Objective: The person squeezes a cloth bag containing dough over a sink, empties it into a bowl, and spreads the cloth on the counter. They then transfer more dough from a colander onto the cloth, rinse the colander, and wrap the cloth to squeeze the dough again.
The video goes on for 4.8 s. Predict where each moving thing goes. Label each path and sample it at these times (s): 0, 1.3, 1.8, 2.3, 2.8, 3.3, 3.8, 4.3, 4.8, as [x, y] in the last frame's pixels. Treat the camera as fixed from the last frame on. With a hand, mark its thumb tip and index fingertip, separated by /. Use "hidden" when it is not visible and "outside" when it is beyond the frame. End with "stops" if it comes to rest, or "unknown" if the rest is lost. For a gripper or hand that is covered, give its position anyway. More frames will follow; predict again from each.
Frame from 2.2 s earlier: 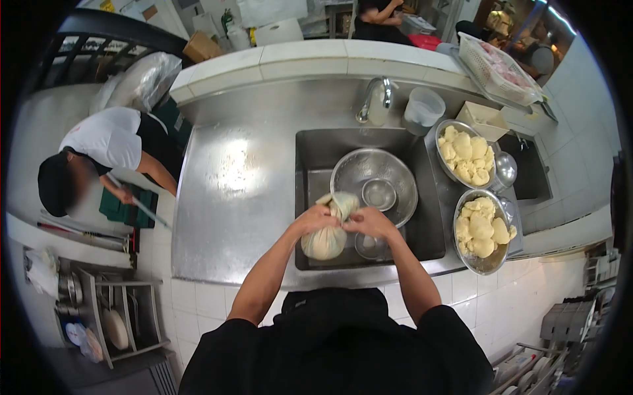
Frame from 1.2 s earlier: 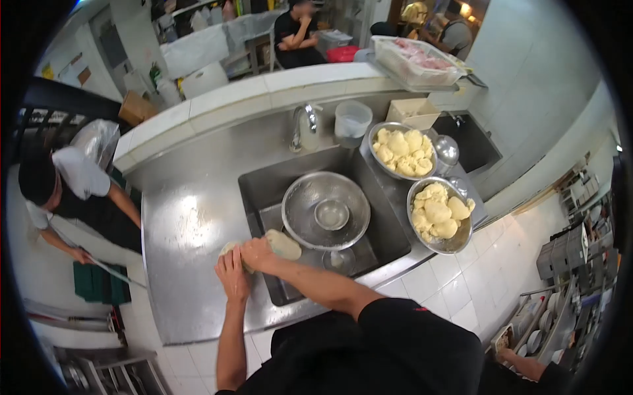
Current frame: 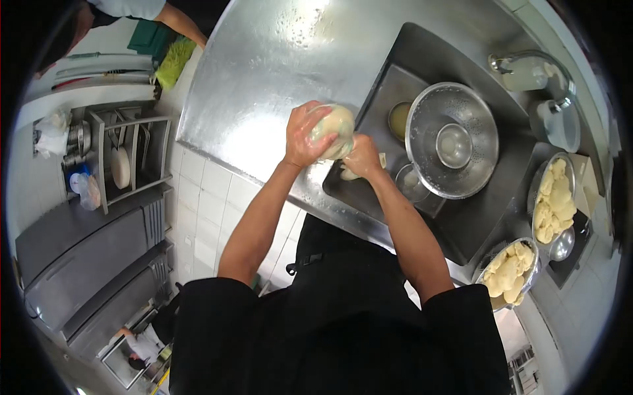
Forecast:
cream cloth dough bag with green stripe: [332, 130] [345, 164] [418, 195] [389, 136] [324, 138] [352, 158] [373, 136] [338, 124] [325, 126]
left hand: [336, 138]/[329, 112] [311, 170]/[282, 141] [425, 87]/[406, 54] [397, 148]/[412, 128] [325, 149]/[309, 118] [354, 180]/[357, 166] [365, 163]/[376, 145] [352, 137]/[341, 107] [326, 95]/[318, 94]
right hand: [340, 152]/[341, 146] [369, 186]/[366, 171] [420, 218]/[423, 203] [409, 168]/[414, 159] [353, 153]/[353, 147] [356, 162]/[362, 153] [359, 155]/[376, 122] [357, 127]/[359, 113] [354, 127]/[355, 124]

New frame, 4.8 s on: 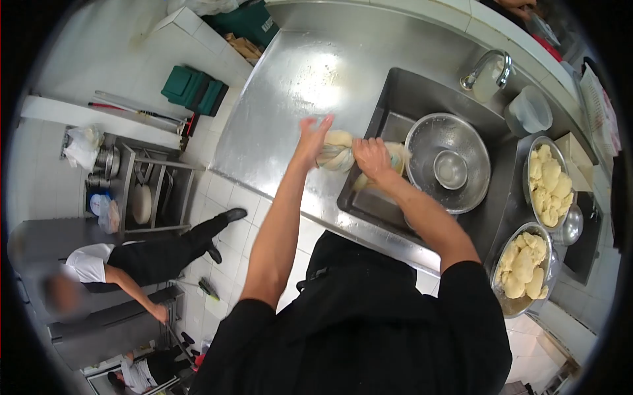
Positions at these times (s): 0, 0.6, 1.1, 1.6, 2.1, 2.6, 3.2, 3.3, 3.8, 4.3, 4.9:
cream cloth dough bag with green stripe: [336, 151] [348, 174] [347, 167] [336, 182] [353, 138] [351, 149] [344, 178] [348, 177] [345, 174] [340, 184] [340, 193]
left hand: [335, 123]/[329, 127] [352, 168]/[346, 156] [348, 159]/[343, 145] [338, 176]/[335, 163] [351, 136]/[351, 124] [354, 140]/[336, 133] [342, 168]/[342, 161] [342, 165]/[343, 157] [342, 161]/[334, 155] [341, 181]/[341, 171] [340, 187]/[343, 178]
right hand: [359, 151]/[360, 148] [351, 182]/[358, 179] [356, 182]/[363, 176] [347, 200]/[349, 197] [362, 156]/[364, 152] [347, 154]/[348, 153] [358, 192]/[362, 184] [355, 194]/[359, 185] [360, 190]/[362, 188] [350, 206]/[349, 207] [344, 212]/[343, 212]

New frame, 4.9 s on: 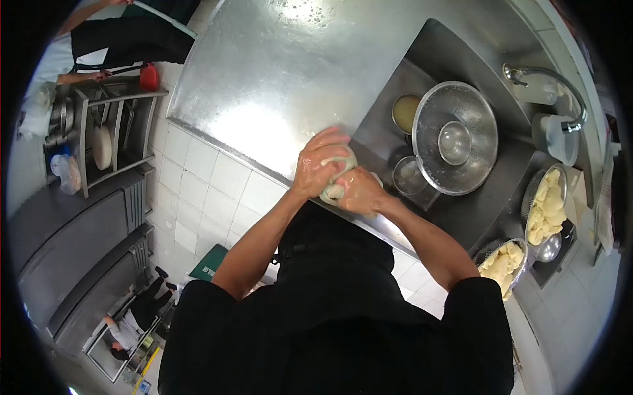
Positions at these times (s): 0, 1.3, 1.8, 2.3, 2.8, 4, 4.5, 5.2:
cream cloth dough bag with green stripe: [338, 170] [338, 161] [337, 161] [371, 165] [421, 185] [352, 126] [337, 146] [336, 164]
left hand: [341, 163]/[345, 152] [341, 163]/[344, 148] [340, 154]/[343, 142] [340, 175]/[329, 139] [422, 70]/[409, 37] [360, 114]/[342, 100] [330, 125]/[331, 115] [336, 160]/[340, 147]
right hand: [340, 194]/[338, 191] [335, 190]/[332, 184] [334, 186]/[331, 178] [387, 193]/[384, 175] [420, 212]/[420, 196] [361, 147]/[362, 143] [342, 172]/[343, 166] [337, 194]/[330, 190]

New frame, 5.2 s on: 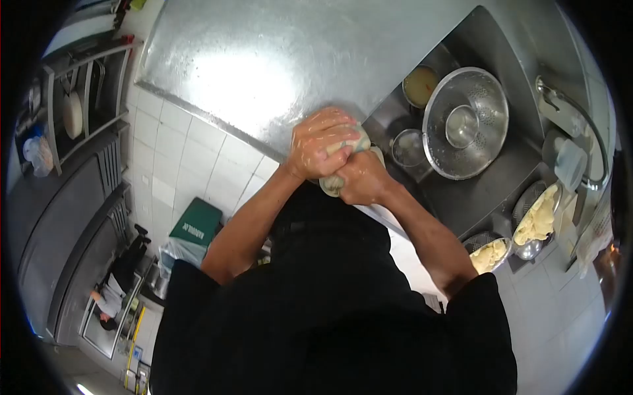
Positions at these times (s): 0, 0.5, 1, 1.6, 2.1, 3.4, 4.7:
cream cloth dough bag with green stripe: [346, 148] [342, 153] [351, 148] [345, 143] [348, 139] [448, 198] [526, 264]
left hand: [348, 145]/[355, 132] [342, 143]/[352, 135] [350, 146]/[357, 131] [341, 124]/[349, 115] [344, 113]/[353, 102] [334, 128]/[285, 94] [541, 224]/[542, 222]
right hand: [342, 180]/[335, 174] [341, 175]/[334, 169] [339, 174]/[333, 169] [341, 166]/[335, 152] [342, 158]/[334, 146] [465, 198]/[467, 192] [509, 300]/[522, 298]

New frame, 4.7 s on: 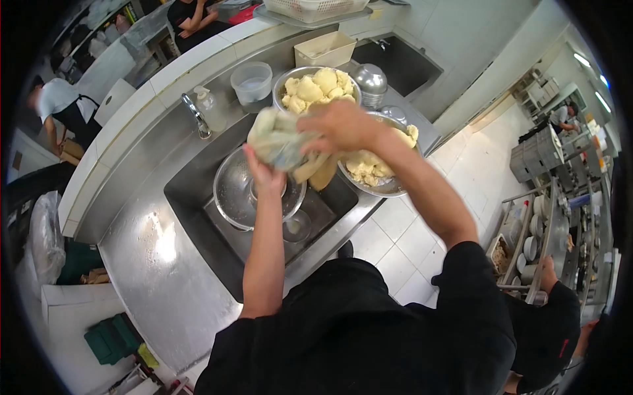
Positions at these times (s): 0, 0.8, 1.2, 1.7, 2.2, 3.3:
cream cloth dough bag with green stripe: [280, 140] [405, 122] [407, 119] [397, 128] [398, 119] [394, 137]
left hand: [243, 145]/[262, 127] [378, 117]/[373, 109] [380, 132]/[367, 109] [390, 140]/[384, 126] [361, 102]/[363, 95] [391, 145]/[396, 134]
right hand: [306, 149]/[301, 129] [415, 83]/[416, 85] [424, 83]/[420, 84] [408, 115]/[407, 111] [419, 89]/[418, 96] [405, 163]/[402, 135]

